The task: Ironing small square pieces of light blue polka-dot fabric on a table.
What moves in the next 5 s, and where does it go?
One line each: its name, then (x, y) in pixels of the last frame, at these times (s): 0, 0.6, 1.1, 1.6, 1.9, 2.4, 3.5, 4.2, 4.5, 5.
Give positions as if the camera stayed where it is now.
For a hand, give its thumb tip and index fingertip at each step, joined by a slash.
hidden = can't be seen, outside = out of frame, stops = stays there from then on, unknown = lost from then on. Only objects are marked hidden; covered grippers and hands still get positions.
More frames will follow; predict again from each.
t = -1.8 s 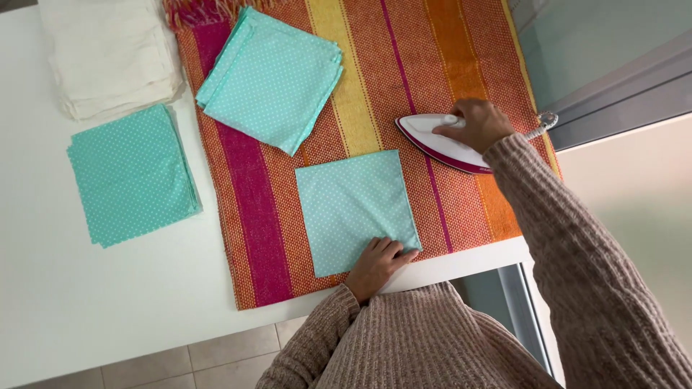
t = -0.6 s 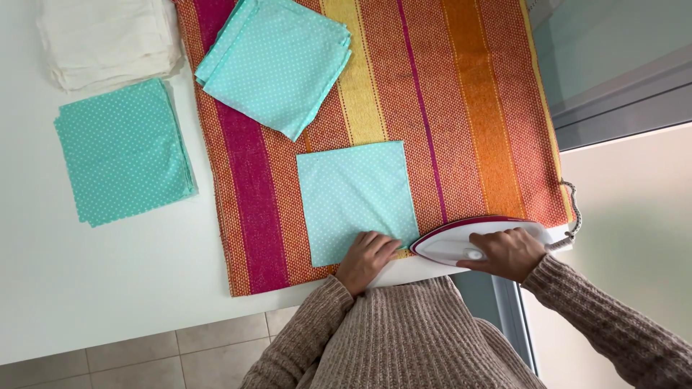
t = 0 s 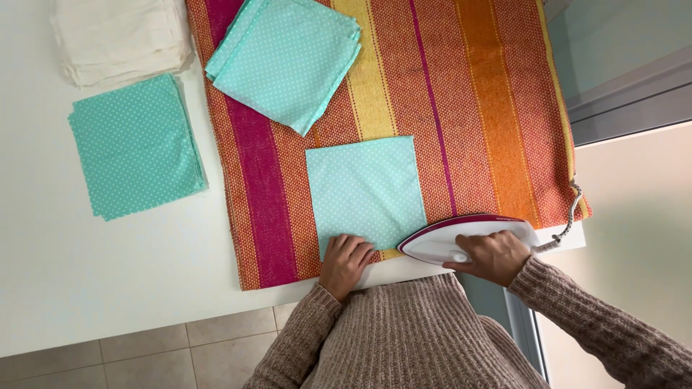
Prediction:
white and magenta iron: (468, 240) (451, 244) (430, 244) (410, 245) (397, 244) (380, 241) (358, 238) stops
left hand: (376, 248)/(371, 246) (333, 253)/(330, 250) (330, 253)/(325, 252) (326, 254)/(320, 253) (322, 253)/(316, 253) (307, 251)/(301, 256) (268, 239)/(264, 248) stops
right hand: (450, 263)/(466, 247) (433, 267)/(447, 249) (413, 269)/(427, 251) (393, 266)/(410, 249) (377, 265)/(396, 249) (360, 262)/(377, 243) (337, 260)/(356, 239) stops

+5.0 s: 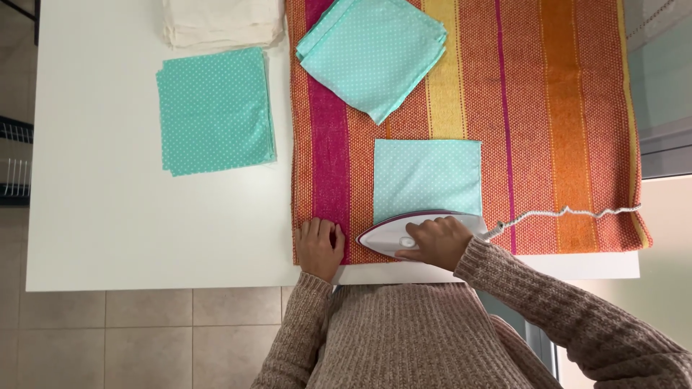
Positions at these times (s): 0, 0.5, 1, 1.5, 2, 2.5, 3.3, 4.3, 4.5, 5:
white and magenta iron: (423, 236) (453, 242) (481, 252) (488, 257) (474, 261) (498, 244) (531, 189) stops
light blue polka-dot fabric square: (427, 191) (427, 191) (427, 191) (427, 191) (427, 191) (427, 191) (422, 204) (362, 56) stops
light blue polka-dot fabric square: (215, 111) (215, 111) (215, 111) (215, 111) (215, 111) (215, 111) (215, 111) (199, 95) (194, 95) (300, 100)
left hand: (337, 224)/(333, 231) (387, 269)/(396, 252) (384, 267)/(393, 254) (385, 267)/(394, 255) (385, 265)/(394, 253) (382, 163)/(372, 144) (394, 162)/(391, 152) (252, 52)/(237, 49) (239, 53)/(237, 49) (352, 115)/(345, 99)
right hand: (398, 253)/(419, 236) (432, 251)/(453, 236) (470, 256)/(489, 246) (482, 256)/(502, 247) (468, 273)/(483, 255) (497, 236)/(519, 230) (440, 166)/(438, 136) (363, 48)/(362, 30) (383, 98)/(383, 80) (370, 141)/(375, 88)

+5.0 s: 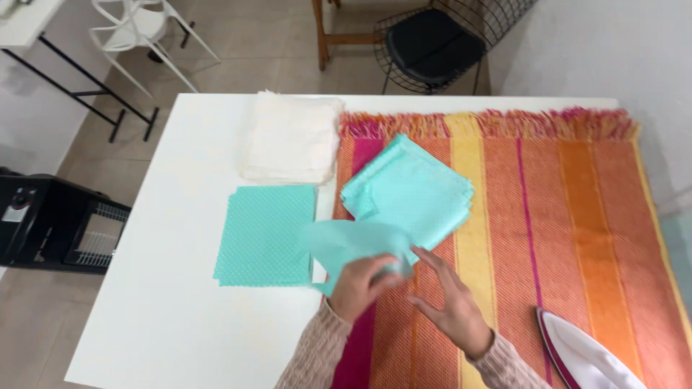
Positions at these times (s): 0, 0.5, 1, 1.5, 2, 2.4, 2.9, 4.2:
white and magenta iron: (589, 359) (589, 359) (589, 359) (581, 378) (486, 337) (467, 340) (464, 319) (425, 321)
light blue polka-dot fabric square: (351, 249) outside (478, 369) (479, 365) (463, 361) (468, 360) (475, 359) (475, 359)
left hand: (394, 272)/(390, 257) (417, 375)/(413, 370) (414, 317)/(414, 315) (415, 311)/(412, 313) (411, 309)/(407, 312) (412, 307)/(405, 313) (404, 301)/(404, 316) (371, 306)/(375, 323)
right hand: (409, 301)/(417, 258) (534, 372)/(531, 360) (543, 320)/(546, 307) (597, 386)/outside (487, 335)/(507, 340) (472, 339)/(490, 340) (461, 313)/(481, 316) (417, 319)/(437, 317)

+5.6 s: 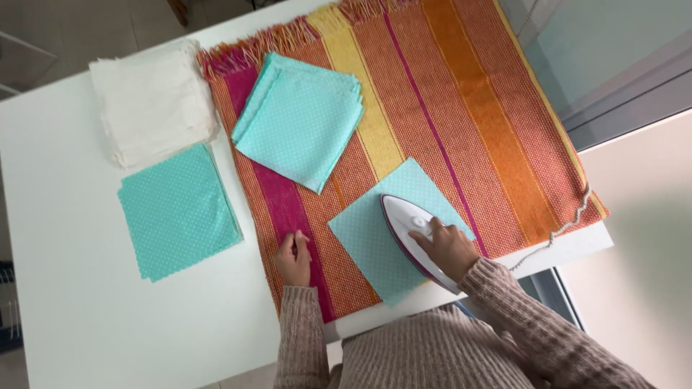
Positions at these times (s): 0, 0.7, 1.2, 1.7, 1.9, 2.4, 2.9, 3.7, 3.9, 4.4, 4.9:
white and magenta iron: (424, 241) (438, 241) (376, 248) (437, 191) (468, 170) (494, 151) stops
light blue polka-dot fabric square: (399, 230) (399, 230) (399, 230) (399, 230) (399, 230) (403, 240) (432, 240) (409, 213) (408, 214) (408, 212) (408, 206)
left hand: (298, 232)/(309, 244) (298, 231)/(309, 244) (297, 233)/(309, 245) (331, 225)/(318, 222) (360, 220)/(339, 208) (411, 194)/(403, 188) (389, 226)/(389, 226) (350, 184)/(342, 183) (348, 180)/(347, 176) (405, 159)/(405, 149) (408, 152)/(417, 146)
right hand: (407, 239)/(426, 235) (426, 234)/(444, 231) (368, 248)/(364, 241) (418, 182)/(440, 179) (455, 152)/(475, 152) (436, 205)/(445, 174) (476, 232)/(471, 221) (424, 158)/(422, 149) (425, 156)/(425, 149) (429, 148)/(426, 143) (432, 142)/(429, 144)

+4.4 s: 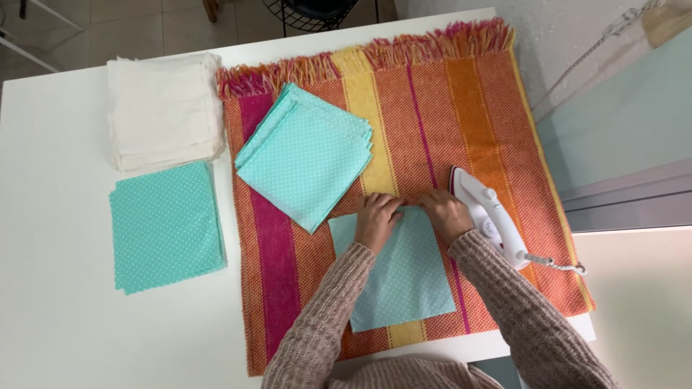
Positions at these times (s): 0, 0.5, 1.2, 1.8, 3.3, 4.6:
white and magenta iron: (489, 217) (489, 217) (480, 212) (481, 212) (442, 189) (407, 189)
light blue polka-dot fabric square: (394, 268) (394, 262) (392, 260) (390, 261) (382, 257) (382, 260)
left hand: (399, 212)/(401, 203) (403, 206)/(412, 202) (400, 203)/(415, 196) (401, 202)/(413, 201) (330, 219)/(324, 205) (316, 223)/(322, 217)
right hand: (424, 204)/(422, 198) (428, 200)/(424, 201) (471, 207)/(490, 197) (468, 214)/(483, 204) (439, 197)/(445, 182) (399, 201)/(409, 183)

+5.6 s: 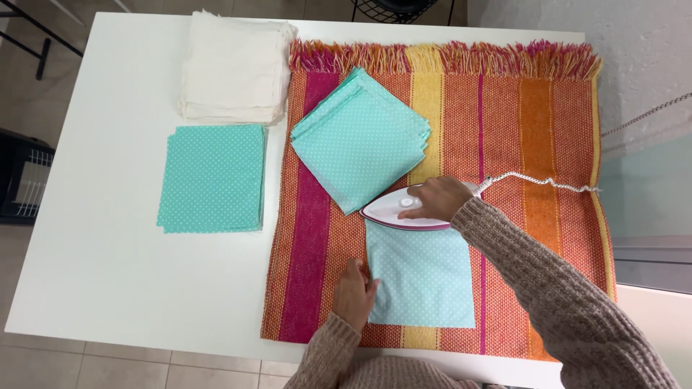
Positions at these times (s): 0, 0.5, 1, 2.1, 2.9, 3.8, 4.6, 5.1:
white and magenta iron: (416, 209) (412, 214) (415, 214) (413, 216) (413, 215) (465, 217) (463, 214) (417, 220)
left hand: (375, 283)/(361, 263) (388, 292)/(370, 263) (381, 296)/(355, 267) (345, 267)/(351, 255) (345, 267)/(350, 255) (383, 242)/(381, 216) (380, 239)/(374, 215) (348, 243)/(349, 231)
right hand: (400, 218)/(415, 195) (399, 223)/(411, 199) (398, 224)/(410, 198) (399, 222)/(407, 203) (400, 222)/(410, 204) (451, 224)/(462, 206) (448, 221)/(460, 202) (401, 229)/(414, 209)

